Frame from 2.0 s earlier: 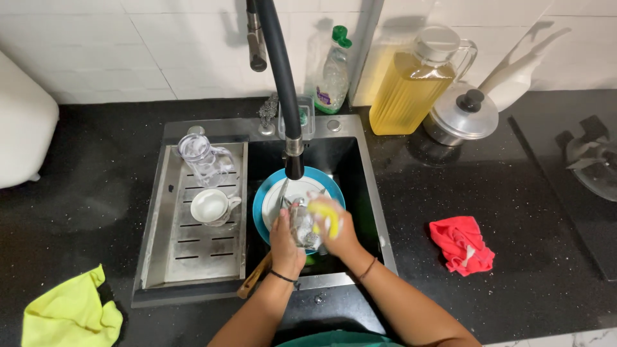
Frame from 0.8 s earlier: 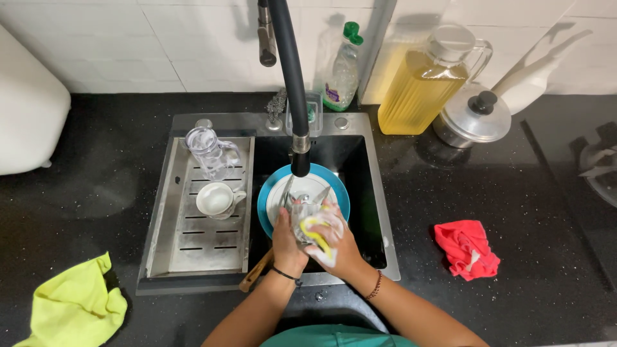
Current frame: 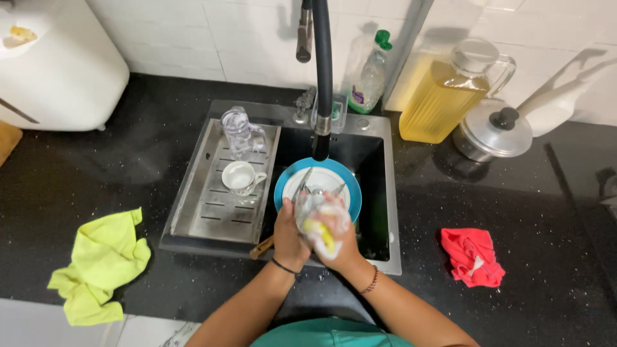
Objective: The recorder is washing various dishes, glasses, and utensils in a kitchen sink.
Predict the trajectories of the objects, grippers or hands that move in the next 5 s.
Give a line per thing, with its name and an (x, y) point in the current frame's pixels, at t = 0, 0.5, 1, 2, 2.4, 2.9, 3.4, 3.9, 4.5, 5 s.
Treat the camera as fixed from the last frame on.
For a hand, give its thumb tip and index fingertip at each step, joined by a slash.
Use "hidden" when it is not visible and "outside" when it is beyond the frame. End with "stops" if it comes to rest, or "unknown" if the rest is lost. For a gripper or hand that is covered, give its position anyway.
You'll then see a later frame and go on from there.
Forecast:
clear glass mug: (308, 212) (294, 215) (302, 218) (303, 222) (297, 208) (297, 209) (295, 202) (304, 207) (312, 209) (316, 216)
yellow sponge: (320, 234) (313, 226) (326, 220) (333, 206) (308, 222) (309, 222) (306, 218) (342, 196) (347, 195) (327, 190)
left hand: (283, 200)/(303, 190) (274, 203)/(294, 197) (279, 199)/(297, 194) (282, 199)/(301, 201) (299, 202)/(300, 190) (288, 197)/(305, 189) (298, 201)/(297, 186) (300, 211)/(294, 193) (308, 217)/(312, 218) (304, 225)/(312, 225)
right hand: (313, 228)/(319, 206) (288, 239)/(305, 233) (317, 210)/(326, 189) (319, 203)/(321, 204) (299, 217)/(307, 202) (300, 223)/(309, 212) (296, 222)/(301, 206) (334, 196)/(335, 189) (327, 199)/(327, 192) (332, 188)/(315, 185)

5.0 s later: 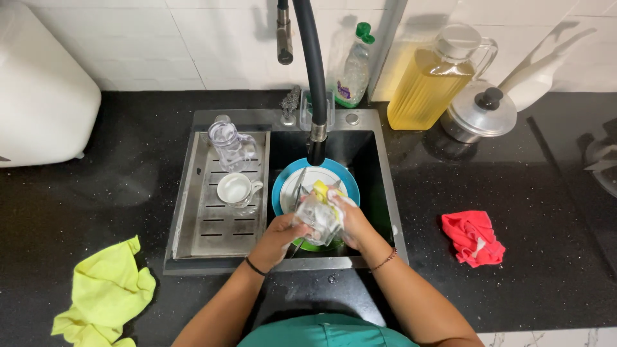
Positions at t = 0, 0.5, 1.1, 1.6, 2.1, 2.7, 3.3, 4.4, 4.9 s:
clear glass mug: (317, 220) (295, 207) (296, 210) (304, 214) (311, 220) (289, 217) (301, 216) (298, 224) (303, 206)
yellow sponge: (326, 193) (321, 208) (317, 212) (325, 196) (321, 193) (313, 219) (325, 224) (320, 244) (324, 223)
left hand: (307, 230)/(314, 229) (278, 206)/(297, 196) (291, 211)/(301, 204) (293, 213)/(302, 205) (288, 212)/(300, 202) (261, 206)/(287, 198) (304, 213)/(308, 200) (296, 212)/(302, 204) (274, 197)/(287, 195)
right hand: (331, 190)/(313, 189) (315, 209)/(312, 194) (312, 214)/(309, 198) (325, 198)/(319, 191) (323, 196)/(312, 188) (309, 224)/(316, 206) (317, 239)/(310, 213) (299, 254)/(298, 237) (314, 209)/(326, 192)

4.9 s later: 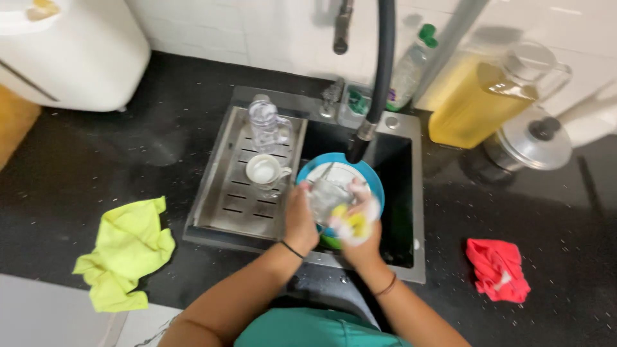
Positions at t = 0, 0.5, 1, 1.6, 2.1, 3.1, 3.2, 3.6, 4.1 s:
clear glass mug: (326, 200) (332, 216) (327, 208) (329, 214) (336, 211) (325, 211) (293, 200) (234, 194) (237, 194)
yellow sponge: (351, 222) (374, 224) (342, 234) (374, 203) (367, 194) (355, 202) (361, 207) (414, 211) (417, 210)
left hand: (299, 185)/(312, 186) (316, 187)/(339, 192) (317, 193)/(338, 192) (310, 184)/(345, 195) (340, 228)/(335, 227) (312, 221)/(312, 224) (293, 220)/(289, 222) (247, 214)/(241, 213) (250, 212)/(244, 209)
right hand: (343, 206)/(358, 191) (356, 211)/(370, 210) (323, 225)/(335, 221) (355, 201)/(360, 198) (350, 192)/(355, 187) (349, 202)/(337, 197) (353, 207)/(344, 200) (405, 207)/(395, 198) (411, 206)/(401, 196)

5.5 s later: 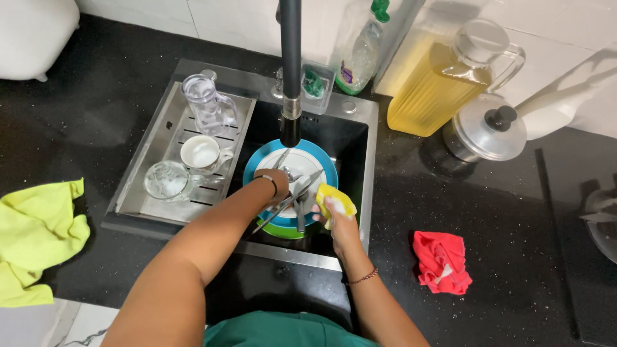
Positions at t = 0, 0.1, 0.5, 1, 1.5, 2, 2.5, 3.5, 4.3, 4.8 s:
yellow sponge: (335, 202) (335, 202) (339, 203) (309, 179) (286, 207) (280, 211) (299, 189) (283, 200) (317, 175) (305, 187)
white plastic rice paddle: hidden hidden (301, 166) (296, 188) (299, 181) (296, 177) (293, 181) (297, 179) (303, 185) (297, 192)
left hand: (279, 197)/(277, 190) (268, 200)/(271, 190) (282, 205)/(287, 185) (285, 207)/(295, 196) (281, 207)/(293, 199) (263, 189)/(286, 196) (257, 189)/(293, 198) (262, 192)/(292, 197) (273, 197)/(291, 215) (284, 204)/(281, 222)
right hand: (327, 198)/(322, 192) (327, 198)/(321, 192) (334, 205)/(330, 190) (299, 177)/(311, 161) (285, 190)/(282, 183) (273, 206)/(271, 183) (299, 183)/(297, 165) (278, 197)/(276, 179) (315, 172)/(314, 158) (306, 181)/(307, 164)

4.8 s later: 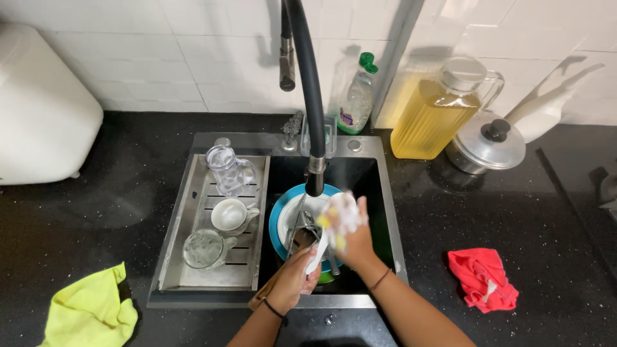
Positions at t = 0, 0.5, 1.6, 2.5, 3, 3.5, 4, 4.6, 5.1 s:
yellow sponge: (332, 227) (389, 201) (346, 219) (331, 242) (338, 227) (336, 228) (342, 224) (379, 208) (349, 235)
white plastic rice paddle: (325, 234) (323, 212) (330, 228) (323, 230) (326, 230) (326, 231) (331, 235) (348, 233) (327, 236)
left hand: (315, 248)/(316, 266) (309, 245)/(319, 242) (319, 256)/(324, 252) (318, 257)/(324, 253) (318, 258)/(324, 254) (320, 258)/(326, 255) (322, 261)/(327, 252) (330, 258)/(333, 251) (322, 259)/(314, 249)
right hand: (332, 221)/(330, 206) (391, 195)/(384, 193) (333, 218)/(329, 210) (317, 244)/(310, 230) (322, 230)/(315, 218) (322, 230)/(316, 221) (331, 221)/(328, 217) (369, 199)/(364, 205) (339, 225)/(332, 216)

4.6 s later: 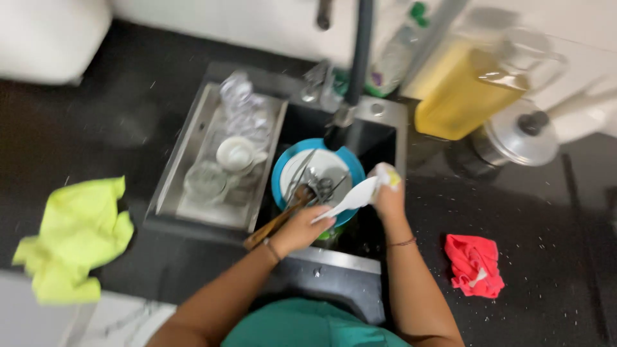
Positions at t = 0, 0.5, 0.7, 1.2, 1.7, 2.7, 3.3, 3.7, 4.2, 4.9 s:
yellow sponge: (389, 177) (357, 198) (349, 208) (349, 216) (336, 207) (338, 202) (344, 203) (335, 217) (330, 220) (258, 225)
white plastic rice paddle: (354, 198) (334, 195) (332, 196) (354, 186) (310, 200) (304, 197) (301, 184) (290, 188) (277, 197) (204, 191)
left hand: (331, 219)/(335, 213) (325, 216)/(318, 206) (322, 220)/(316, 210) (336, 221)/(329, 203) (306, 197)/(309, 191) (302, 202)/(306, 196) (296, 186)/(303, 184) (281, 186)/(289, 183) (267, 197)/(276, 191) (234, 194)/(242, 195)
right hand: (382, 167)/(374, 173) (348, 187)/(343, 176) (337, 198)/(336, 183) (335, 201)/(326, 192) (338, 201)/(334, 193) (328, 199)/(331, 188) (327, 209)/(338, 195) (334, 205)/(322, 187) (329, 210)/(318, 190) (243, 217)/(251, 197)

